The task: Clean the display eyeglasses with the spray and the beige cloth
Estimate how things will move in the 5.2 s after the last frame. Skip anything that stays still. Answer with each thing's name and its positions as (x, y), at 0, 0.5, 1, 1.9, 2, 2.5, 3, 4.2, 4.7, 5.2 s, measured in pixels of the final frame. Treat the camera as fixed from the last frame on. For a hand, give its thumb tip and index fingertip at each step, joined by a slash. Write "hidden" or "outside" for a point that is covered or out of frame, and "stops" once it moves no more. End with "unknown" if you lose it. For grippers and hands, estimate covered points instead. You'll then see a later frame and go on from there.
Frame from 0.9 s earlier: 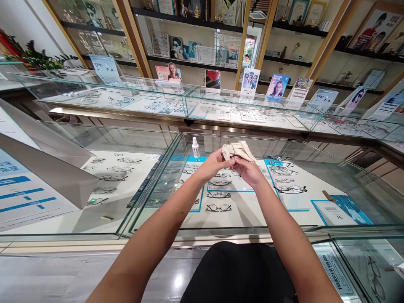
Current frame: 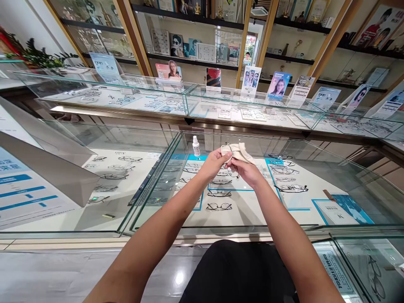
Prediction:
thin dark-framed eyeglasses: (230, 161) (229, 161) (229, 161) (232, 160) (230, 160) (229, 163) (228, 163) (242, 152) (241, 151) (237, 152)
beige cleaning cloth: (237, 153) (237, 150) (236, 154) (239, 151) (236, 154) (235, 156) (234, 156) (237, 161) (236, 161) (238, 167)
left hand: (234, 153)/(230, 157) (230, 150)/(232, 153) (228, 148)/(230, 156) (234, 155)/(233, 155) (235, 157)/(232, 157) (229, 148)/(232, 159) (228, 147)/(232, 158) (234, 152)/(238, 163) (233, 152)/(236, 163) (237, 157)/(241, 162)
right hand: (231, 160)/(228, 164) (232, 160)/(229, 165) (230, 163)/(227, 165) (233, 161)/(230, 160) (231, 162)/(229, 162) (229, 164)/(227, 165) (228, 165)/(226, 165) (243, 151)/(239, 152) (243, 151)/(239, 153) (236, 155)/(232, 156)

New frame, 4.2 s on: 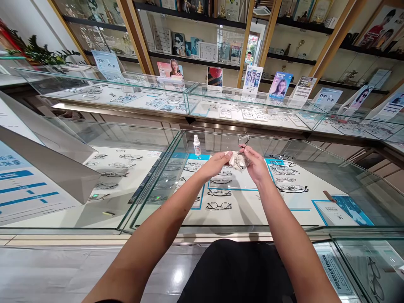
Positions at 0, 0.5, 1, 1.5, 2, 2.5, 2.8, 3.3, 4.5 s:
thin dark-framed eyeglasses: (242, 151) (242, 151) (238, 151) (239, 151) (239, 151) (239, 150) (238, 150) (240, 150) (222, 161)
beige cleaning cloth: (238, 161) (237, 161) (238, 166) (239, 170) (235, 170) (234, 169) (238, 166) (238, 165) (219, 171)
left hand: (235, 152)/(238, 162) (234, 151)/(236, 162) (238, 156)/(242, 162) (241, 159)/(241, 162) (239, 156)/(234, 163) (238, 155)/(235, 163) (240, 159)/(238, 163) (236, 154)/(236, 162) (229, 156)/(228, 161)
right hand: (244, 151)/(240, 151) (244, 151)/(240, 152) (237, 154)/(233, 155) (239, 154)/(235, 155) (238, 155)/(237, 157) (237, 155)/(238, 155) (238, 154)/(238, 154) (240, 153)/(240, 153) (231, 161)/(226, 160)

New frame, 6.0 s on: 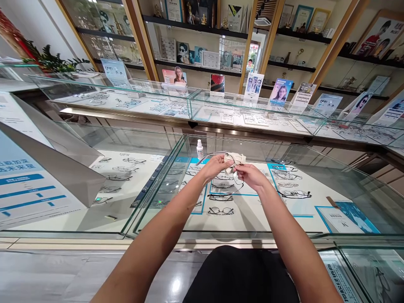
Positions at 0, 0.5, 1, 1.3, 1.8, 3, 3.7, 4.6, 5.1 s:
thin dark-framed eyeglasses: (234, 169) (234, 169) (232, 169) (233, 168) (235, 164) (238, 159) stops
beige cleaning cloth: (235, 162) (234, 162) (233, 162) (234, 161) (234, 155) (242, 172) stops
left hand: (235, 163)/(236, 161) (235, 165)/(234, 162) (231, 152)/(231, 161) (235, 160)/(235, 158) (231, 154)/(233, 155) (244, 165)/(243, 167) (243, 163)/(240, 167) (243, 166)/(239, 169) (242, 165)/(236, 170)
right hand: (235, 167)/(235, 170) (236, 166)/(236, 171) (235, 166)/(233, 169) (235, 166)/(235, 169) (238, 163)/(237, 166) (241, 158)/(239, 159) stops

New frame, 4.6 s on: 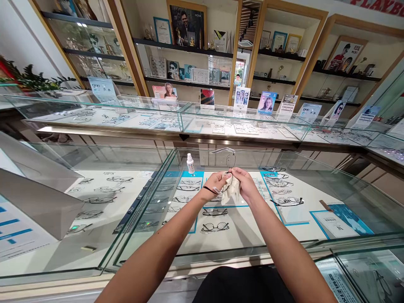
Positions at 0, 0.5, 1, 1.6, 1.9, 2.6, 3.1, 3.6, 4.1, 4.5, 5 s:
thin dark-framed eyeglasses: (230, 170) (229, 170) (243, 163) (244, 163) (243, 163) (231, 160) (229, 161) (224, 160) (227, 161) (218, 153) (226, 119)
beige cleaning cloth: (230, 189) (229, 188) (226, 178) (223, 180) (220, 181) stops
left hand: (235, 177)/(231, 180) (234, 177)/(228, 182) (225, 166)/(224, 173) (220, 173)/(220, 174) (235, 181)/(236, 174) (220, 166)/(223, 170) (211, 160)/(214, 161) (206, 158)/(209, 159) (208, 160)/(212, 161) (199, 158)/(200, 153) (195, 124)/(198, 117)
right hand: (232, 169)/(230, 171) (231, 171)/(229, 172) (243, 164)/(242, 165) (246, 162)/(246, 161) (245, 162)/(245, 162) (247, 163)/(245, 162) (244, 162)/(241, 159) (242, 164)/(243, 158) (245, 163)/(242, 160) (238, 152)/(234, 152) (260, 120)/(252, 116)

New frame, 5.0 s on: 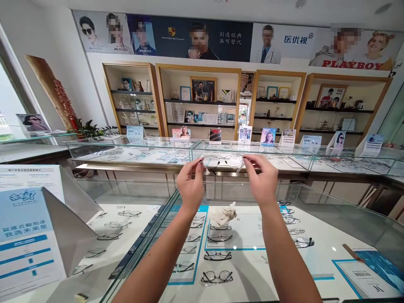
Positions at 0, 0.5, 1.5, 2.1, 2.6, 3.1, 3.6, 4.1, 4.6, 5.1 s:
thin dark-framed eyeglasses: (223, 162) (228, 161) (224, 161) (230, 159) (231, 159) (228, 159) (231, 158) (228, 162) (228, 158) (232, 157)
left hand: (201, 166)/(203, 160) (202, 160)/(201, 151) (204, 158)/(204, 154) (202, 162)/(202, 157) (204, 163)/(204, 158) (203, 160)/(202, 155) (204, 163)/(204, 158) (198, 162)/(199, 157) (202, 159)/(202, 154) (205, 162)/(206, 156)
right hand: (247, 161)/(242, 158) (258, 162)/(254, 155) (251, 167)/(247, 161) (253, 161)/(252, 155) (252, 160)/(253, 154) (256, 161)/(255, 155) (255, 159)/(256, 154) (256, 162)/(256, 157) (256, 160)/(255, 156) (257, 158)/(257, 153)

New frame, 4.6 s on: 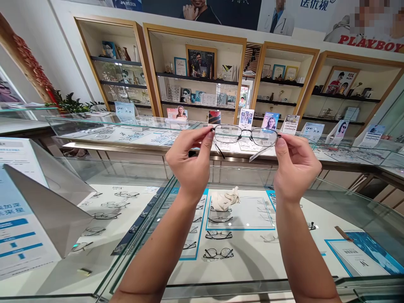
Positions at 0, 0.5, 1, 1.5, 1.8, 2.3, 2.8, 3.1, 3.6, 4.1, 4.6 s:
thin dark-framed eyeglasses: (246, 136) (250, 135) (250, 136) (230, 174) (227, 180) (230, 183) (229, 182) (229, 182) (226, 182) (216, 183) (216, 184)
left hand: (213, 136)/(212, 128) (216, 139)/(219, 130) (216, 138)/(217, 131) (210, 178)/(213, 175) (210, 184)/(211, 182) (213, 185)/(215, 183) (212, 186)/(216, 179) (212, 189)/(216, 177) (223, 188)/(218, 177) (220, 184)/(210, 178) (219, 184)/(215, 180)
right hand: (281, 139)/(278, 135) (279, 138)/(278, 133) (280, 137)/(279, 133) (249, 175)/(246, 172) (245, 181)/(243, 178) (246, 181)/(245, 179) (246, 182)/(245, 180) (246, 182)/(245, 181) (243, 184)/(243, 183) (234, 189)/(233, 187) (231, 192)/(231, 189)

